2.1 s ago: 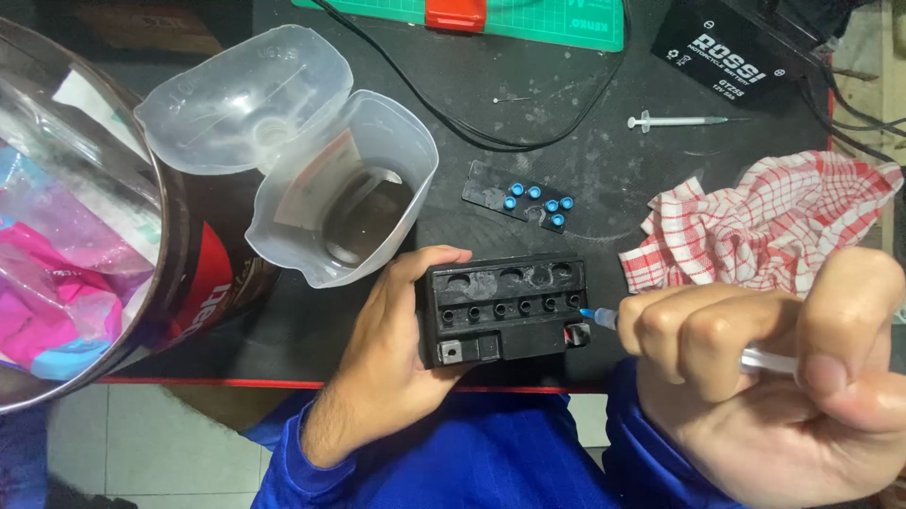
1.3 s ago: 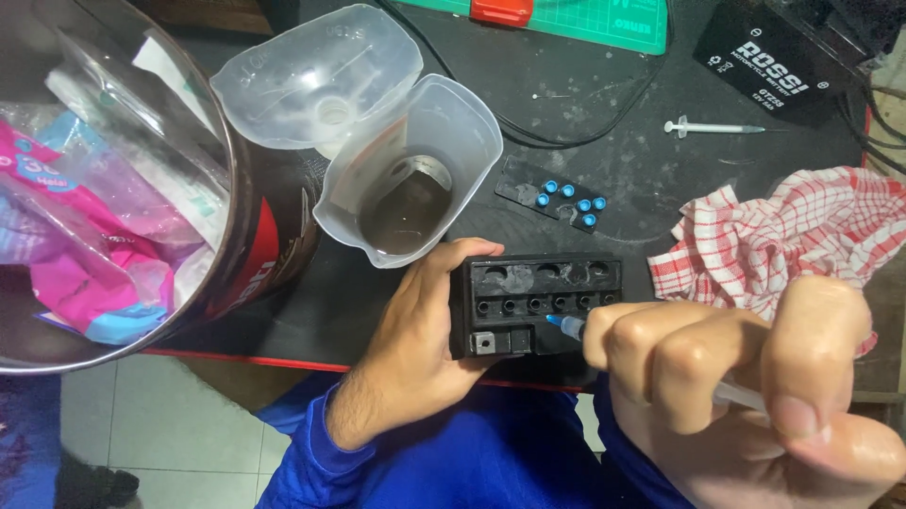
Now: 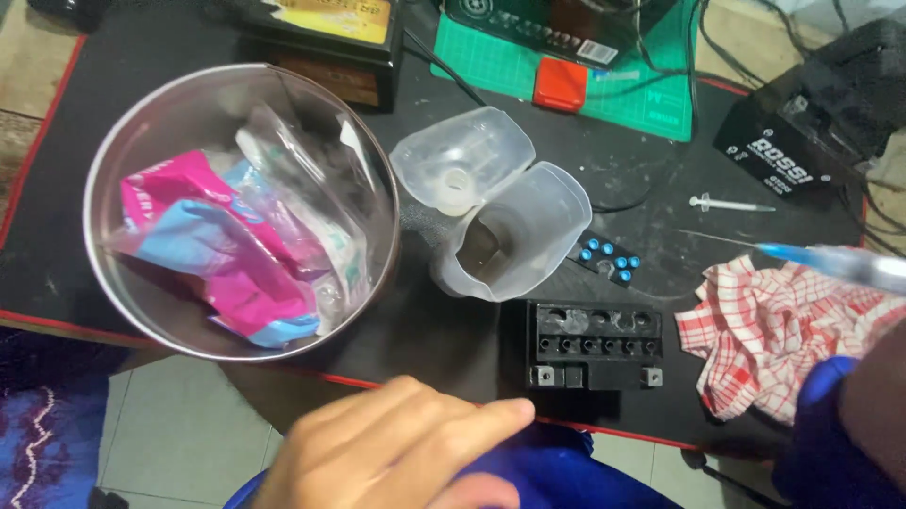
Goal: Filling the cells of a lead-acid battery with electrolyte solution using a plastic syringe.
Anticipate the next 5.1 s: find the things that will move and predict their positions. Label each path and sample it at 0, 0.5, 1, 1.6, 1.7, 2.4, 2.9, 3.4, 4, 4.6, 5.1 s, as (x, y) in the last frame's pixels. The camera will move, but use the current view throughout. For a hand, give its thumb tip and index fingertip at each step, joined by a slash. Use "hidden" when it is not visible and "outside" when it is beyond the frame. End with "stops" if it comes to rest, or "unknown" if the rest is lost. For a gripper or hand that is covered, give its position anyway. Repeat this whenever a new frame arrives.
large plastic syringe with blue needle hub: (856, 267) (584, 194) (543, 199) (548, 207) (546, 209) (544, 210) (540, 201) (541, 204) (547, 206) (545, 209) (547, 198)
left hand: (515, 483)/(521, 407) (479, 280)/(477, 219) (591, 212)/(550, 212) (552, 239)/(510, 210) (560, 242)/(515, 209) (572, 228)/(516, 220) (493, 207)/(496, 190) (536, 335)/(523, 210) (499, 366)/(530, 224) (507, 377)/(526, 218) (502, 380)/(540, 213)
right hand: (856, 310)/(850, 335) (678, 208)/(623, 235) (587, 206)/(555, 235) (552, 215)/(560, 195) (549, 213)/(558, 198) (552, 195)/(563, 202) (553, 188)/(570, 192) (550, 188)/(570, 201) (548, 192)/(572, 204) (553, 201)/(574, 196) (561, 171)/(564, 193)

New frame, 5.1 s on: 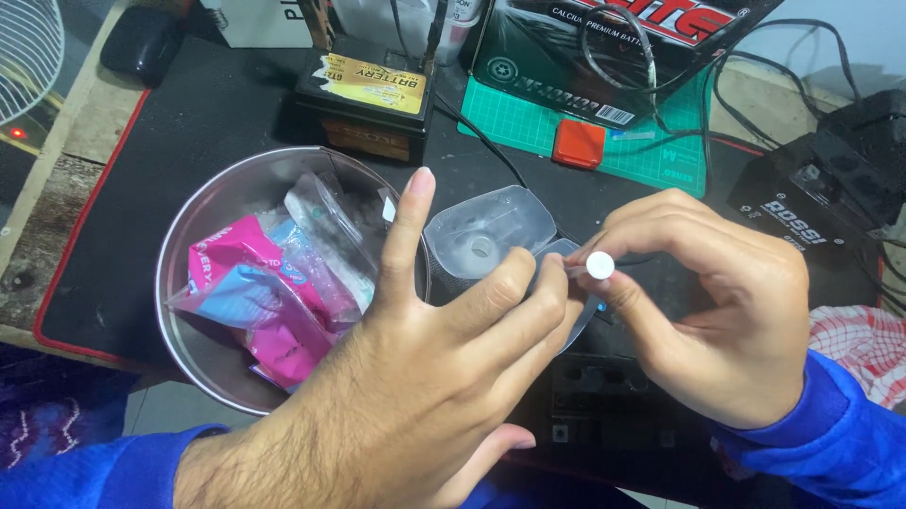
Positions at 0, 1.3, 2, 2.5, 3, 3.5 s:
large plastic syringe with blue needle hub: (571, 271) (564, 280) (566, 291) stops
left hand: (522, 437)/(563, 285) (520, 443)/(544, 294) (519, 444)/(549, 303) (514, 452)/(549, 327) (516, 466)/(554, 325) (516, 470)/(543, 323)
right hand: (585, 252)/(587, 270) (612, 256)/(614, 264) (605, 280)/(610, 284) (618, 295)/(616, 293) (620, 300)/(623, 287) (582, 309)/(582, 284)

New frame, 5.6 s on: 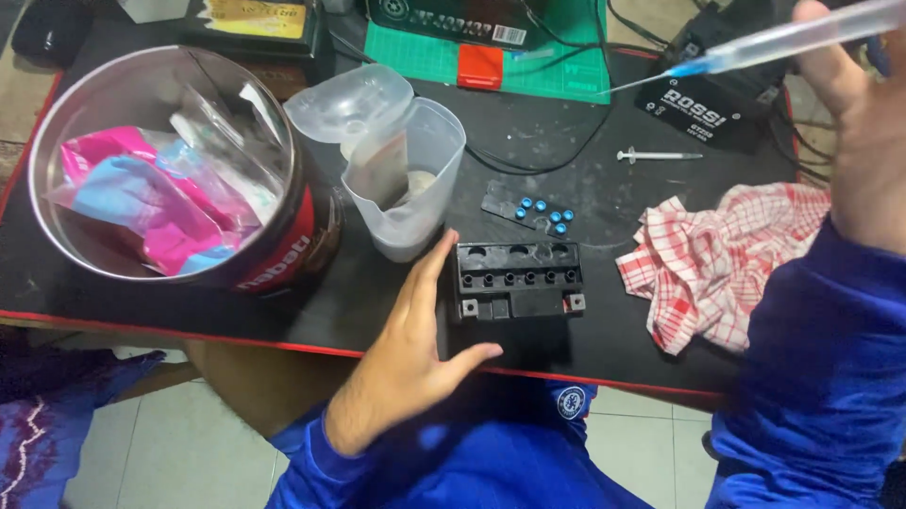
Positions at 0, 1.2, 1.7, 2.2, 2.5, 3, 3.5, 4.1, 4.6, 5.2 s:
large plastic syringe with blue needle hub: (786, 41) (645, 250) (609, 231) (594, 228) (595, 237) (613, 251) (578, 246) (564, 250) (626, 250) (615, 230)
left hand: (499, 350)/(447, 237) (490, 324)/(461, 229) (482, 323)/(462, 231) stops
right hand: (904, 38)/(802, 11) (735, 232)/(757, 237) (675, 223)/(708, 221) (628, 217)/(674, 232) (626, 232)/(672, 243) (681, 249)/(709, 268) (623, 236)/(660, 256) (602, 219)/(649, 274) (691, 245)/(715, 259) (672, 189)/(688, 250)

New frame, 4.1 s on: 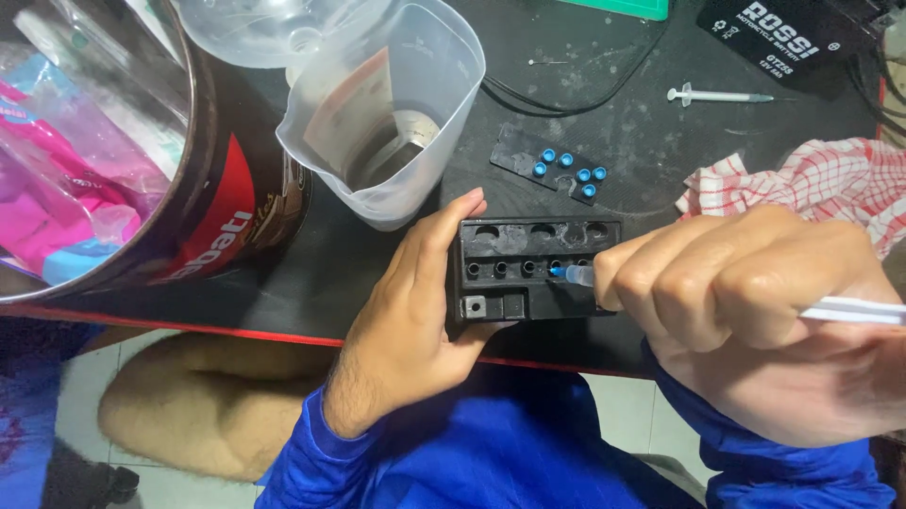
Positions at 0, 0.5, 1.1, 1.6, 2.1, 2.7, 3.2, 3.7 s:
large plastic syringe with blue needle hub: (679, 291) (746, 269) (767, 255) (737, 259) (646, 262) (624, 243) (721, 222) (767, 249)

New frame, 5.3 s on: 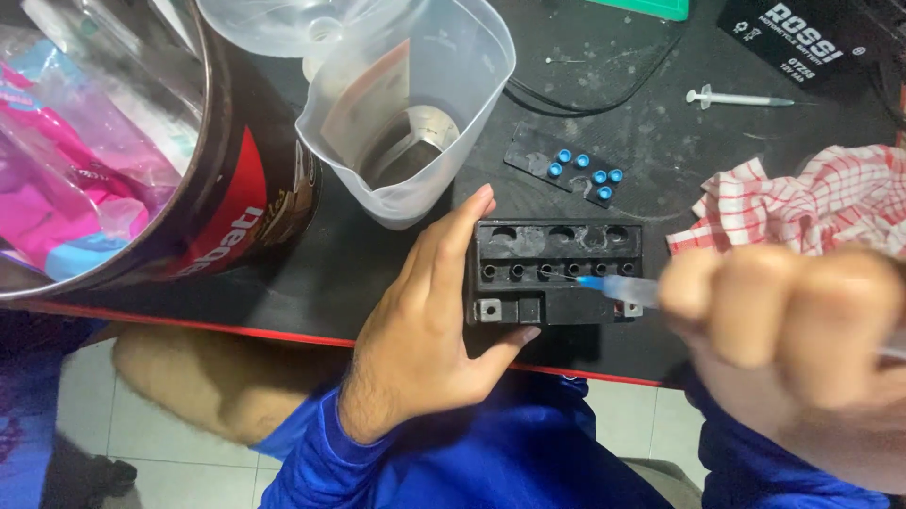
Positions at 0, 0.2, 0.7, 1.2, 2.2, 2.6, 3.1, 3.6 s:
large plastic syringe with blue needle hub: (701, 304) (675, 310) (631, 277) (669, 270) (683, 273) (685, 282) (706, 271) (706, 281)
right hand: outside/(888, 387) outside/(833, 361) (800, 299)/(770, 312) (900, 302)/(839, 318) (876, 309)/(840, 259) (866, 279)/(817, 299) outside/(857, 272) outside/(880, 210)

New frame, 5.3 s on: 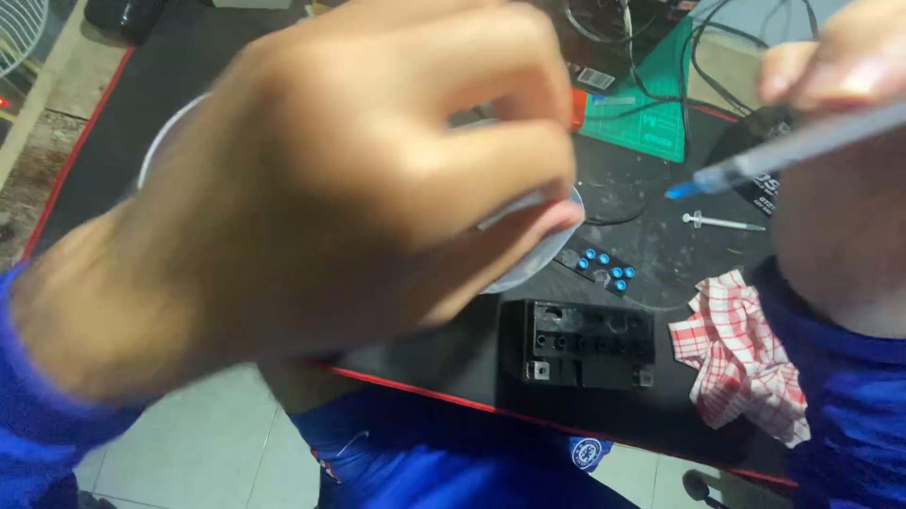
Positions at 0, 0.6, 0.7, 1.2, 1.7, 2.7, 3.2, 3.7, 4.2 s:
large plastic syringe with blue needle hub: (800, 147) (588, 164) (578, 175) (559, 189) (535, 182) (543, 204) (547, 210) (551, 188) (565, 173)
left hand: (499, 244)/(464, 214) (581, 203)/(572, 161) (582, 202)/(574, 173) (568, 210)/(559, 188) (541, 204)/(531, 191) (510, 231)/(510, 206) (514, 236)/(513, 202) (534, 209)/(524, 175) (502, 275)/(516, 201)
right hand: (866, 170)/(867, 170) (667, 147)/(618, 188) (638, 168)/(588, 198) (575, 178)/(557, 157) (574, 170)/(539, 166) (609, 194)/(589, 216) (634, 198)/(607, 229) (567, 175)/(571, 174) (580, 178)/(598, 172)

